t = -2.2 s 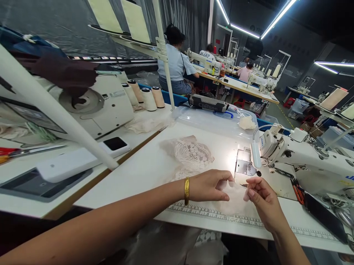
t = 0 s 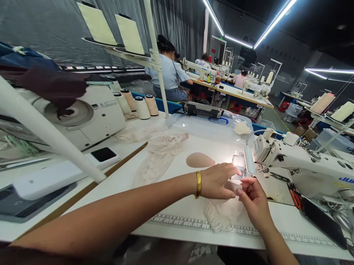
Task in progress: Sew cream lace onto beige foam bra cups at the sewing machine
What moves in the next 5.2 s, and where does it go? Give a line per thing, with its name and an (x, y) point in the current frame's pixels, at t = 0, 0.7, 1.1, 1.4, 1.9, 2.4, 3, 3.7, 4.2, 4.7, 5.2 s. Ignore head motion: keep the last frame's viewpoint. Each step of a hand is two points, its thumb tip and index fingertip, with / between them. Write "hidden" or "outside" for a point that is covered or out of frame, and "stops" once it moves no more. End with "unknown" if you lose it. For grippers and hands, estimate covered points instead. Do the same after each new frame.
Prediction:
cream lace piece: (224, 210) (233, 174) (237, 179) (239, 180) (237, 182) (237, 178) (235, 173) (228, 157) (233, 187) (232, 188) (225, 191)
beige foam bra cup: (233, 186) hidden hidden hidden hidden hidden hidden hidden hidden hidden (228, 194)
black thread snips: (279, 177) (279, 177) (279, 177) (279, 177) (279, 177) (279, 177) (279, 177) (279, 175) (245, 193) (277, 189) (277, 189)
left hand: (233, 194)/(238, 180) (226, 189)/(223, 194) (230, 185)/(228, 190) (234, 185)/(231, 187) (237, 186)/(232, 187) unknown
right hand: (239, 189)/(239, 182) (242, 187)/(236, 195) (251, 188)/(241, 186) (251, 191)/(241, 188) (250, 191)/(240, 187) (252, 186)/(242, 180) (252, 186)/(243, 183) (279, 178)/(276, 181) (243, 195)/(246, 200) (254, 195)/(253, 187) (235, 200)/(240, 187)

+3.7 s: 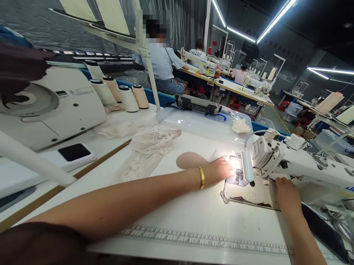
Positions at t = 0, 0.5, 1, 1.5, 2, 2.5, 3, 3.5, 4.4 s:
cream lace piece: (224, 158) (228, 196) (228, 198) (218, 201) (216, 212) (219, 213) (219, 210) (225, 236) (236, 219)
beige foam bra cup: hidden hidden hidden (222, 206) (221, 217) (221, 215) (222, 212) (235, 215) (240, 198)
black thread snips: (278, 180) (241, 201) (278, 196) stops
left hand: (225, 173)/(228, 178) (222, 190)/(228, 195) (221, 200)/(230, 204) (212, 230)/(224, 215) (209, 187)/(221, 197) (218, 194)/(222, 194) (224, 195)/(227, 195) (212, 220)/(220, 233) (219, 201)/(230, 210)
right hand: (279, 183)/(275, 186) (239, 204)/(242, 209) (251, 204)/(251, 194) (229, 212)/(236, 195) (228, 221)/(233, 204) (231, 217)/(235, 200) (230, 214)/(237, 195) (243, 197)/(236, 201) (252, 191)/(241, 188)

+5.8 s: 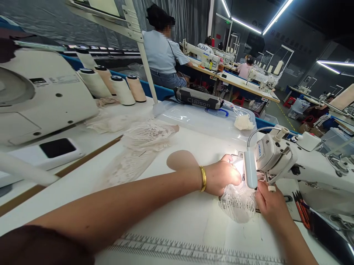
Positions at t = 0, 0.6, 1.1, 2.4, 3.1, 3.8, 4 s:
cream lace piece: (239, 202) (239, 199) (236, 189) (238, 184) (236, 184) (239, 188) (238, 185)
left hand: (226, 187)/(230, 190) (225, 185)/(231, 188) (230, 199)/(228, 186) (228, 178)/(238, 186) (226, 180)/(232, 186) (226, 182)/(235, 190) (226, 182)/(238, 188)
right hand: (260, 190)/(251, 183) (261, 189)/(254, 182) (243, 201)/(241, 191) (251, 190)/(246, 184) (257, 187)/(254, 183) (257, 188)/(254, 184) (257, 189)/(254, 187)

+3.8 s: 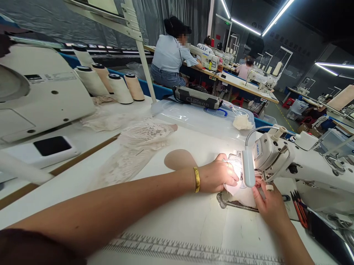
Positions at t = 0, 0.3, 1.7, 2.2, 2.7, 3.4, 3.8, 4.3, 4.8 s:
cream lace piece: (237, 188) (236, 184) (224, 156) (224, 159) stops
beige foam bra cup: (241, 191) (240, 190) (233, 161) (235, 165) stops
cream lace piece: (123, 163) (123, 163) (123, 163) (125, 173) (127, 177) (173, 210) (166, 232) (183, 227) (198, 222)
bunch of cream lace: (147, 132) (147, 132) (147, 132) (146, 140) (146, 160) (164, 156) (147, 139) (138, 194) (155, 149)
left hand: (225, 182)/(234, 189) (224, 182)/(236, 187) (233, 181)/(232, 185) (132, 163)/(126, 160) (124, 148)/(137, 154) (149, 158)/(152, 156) (144, 126)/(144, 132) (157, 158)/(145, 170) (191, 202)/(193, 199)
right hand: (255, 187)/(252, 184) (255, 188)/(253, 187) (249, 189)/(244, 184) unknown

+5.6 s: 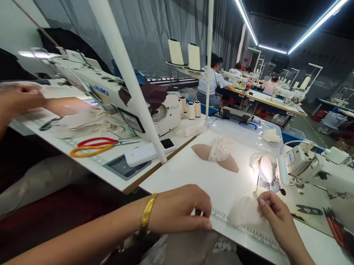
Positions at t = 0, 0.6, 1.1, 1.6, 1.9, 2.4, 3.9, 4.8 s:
cream lace piece: (248, 215) (240, 213) (239, 213) (238, 211) (237, 214) (241, 226) (248, 173) (255, 178)
beige foam bra cup: (201, 151) (201, 151) (214, 154) (228, 159) (257, 188) (266, 214) hidden hidden
left hand: (214, 227)/(216, 221) (217, 160)/(223, 156) unknown
right hand: (259, 200)/(258, 208) (261, 188)/(261, 197) (261, 189)/(260, 198) (263, 186)/(260, 194) (266, 191)/(259, 197) (260, 214)/(255, 212) (276, 202)/(265, 200) (276, 195)/(268, 191)

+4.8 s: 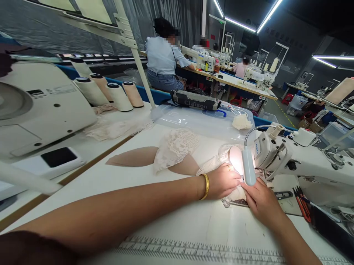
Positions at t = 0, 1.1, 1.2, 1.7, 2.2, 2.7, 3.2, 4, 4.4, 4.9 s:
cream lace piece: (224, 177) (221, 170) (223, 185) (216, 210) (225, 215) (220, 213) (220, 214) (220, 206) (226, 235) (233, 222)
beige foam bra cup: hidden hidden hidden (224, 217) (233, 215) (227, 219) (226, 218) (226, 214) (233, 201) (239, 192)
left hand: (236, 187)/(234, 188) (226, 179)/(234, 179) (225, 203)/(234, 199) (213, 192)/(218, 192) (214, 198)/(216, 199) (219, 196)/(224, 198) (220, 188)/(223, 192) (225, 190)/(226, 191) (218, 217)/(219, 227) (221, 207)/(224, 213)
right hand: (249, 191)/(240, 189) (245, 189)/(242, 186) (238, 189)/(240, 179) (230, 229)/(244, 195) (247, 218)/(256, 196) (240, 214)/(246, 196) (239, 210)/(242, 195) (226, 235)/(243, 194) (247, 191)/(239, 197) (253, 191)/(243, 192)

